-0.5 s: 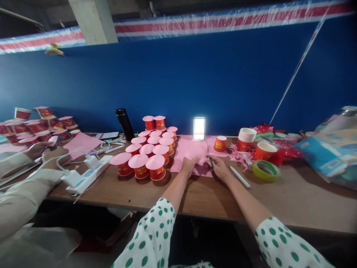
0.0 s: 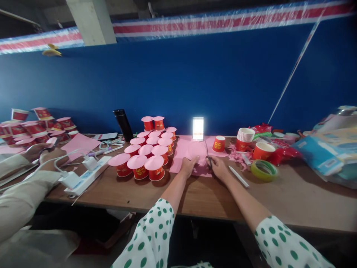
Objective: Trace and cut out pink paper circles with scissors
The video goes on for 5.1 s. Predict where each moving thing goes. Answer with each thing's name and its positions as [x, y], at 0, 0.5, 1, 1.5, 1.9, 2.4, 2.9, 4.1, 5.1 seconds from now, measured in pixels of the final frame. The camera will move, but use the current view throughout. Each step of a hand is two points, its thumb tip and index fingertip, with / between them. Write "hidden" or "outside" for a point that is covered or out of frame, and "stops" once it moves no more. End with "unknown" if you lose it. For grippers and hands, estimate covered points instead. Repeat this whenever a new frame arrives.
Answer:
pink paper piece with traced circle: [195, 151] [192, 150] [188, 149] [191, 147] [192, 147] [193, 148] [191, 150] [194, 152] [194, 152]
left hand: [199, 156]/[197, 161] [196, 155]/[196, 158] [193, 152]/[194, 155] [193, 152]/[195, 154] unknown
right hand: [206, 160]/[204, 158] [211, 155]/[210, 154] [208, 159]/[208, 156] [207, 159]/[207, 156] [207, 158]/[207, 155] [208, 159]/[207, 157] [207, 160]/[206, 156] [205, 162]/[202, 157] [204, 162]/[202, 157]

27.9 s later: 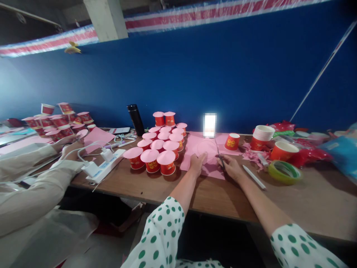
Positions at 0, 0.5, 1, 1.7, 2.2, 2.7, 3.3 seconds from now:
right hand: [217, 161]/[215, 155] [217, 160]/[215, 156] [218, 160]/[215, 156] [218, 158]/[216, 156] [218, 158]/[216, 156] [218, 158]/[216, 156] [221, 157]/[225, 157]

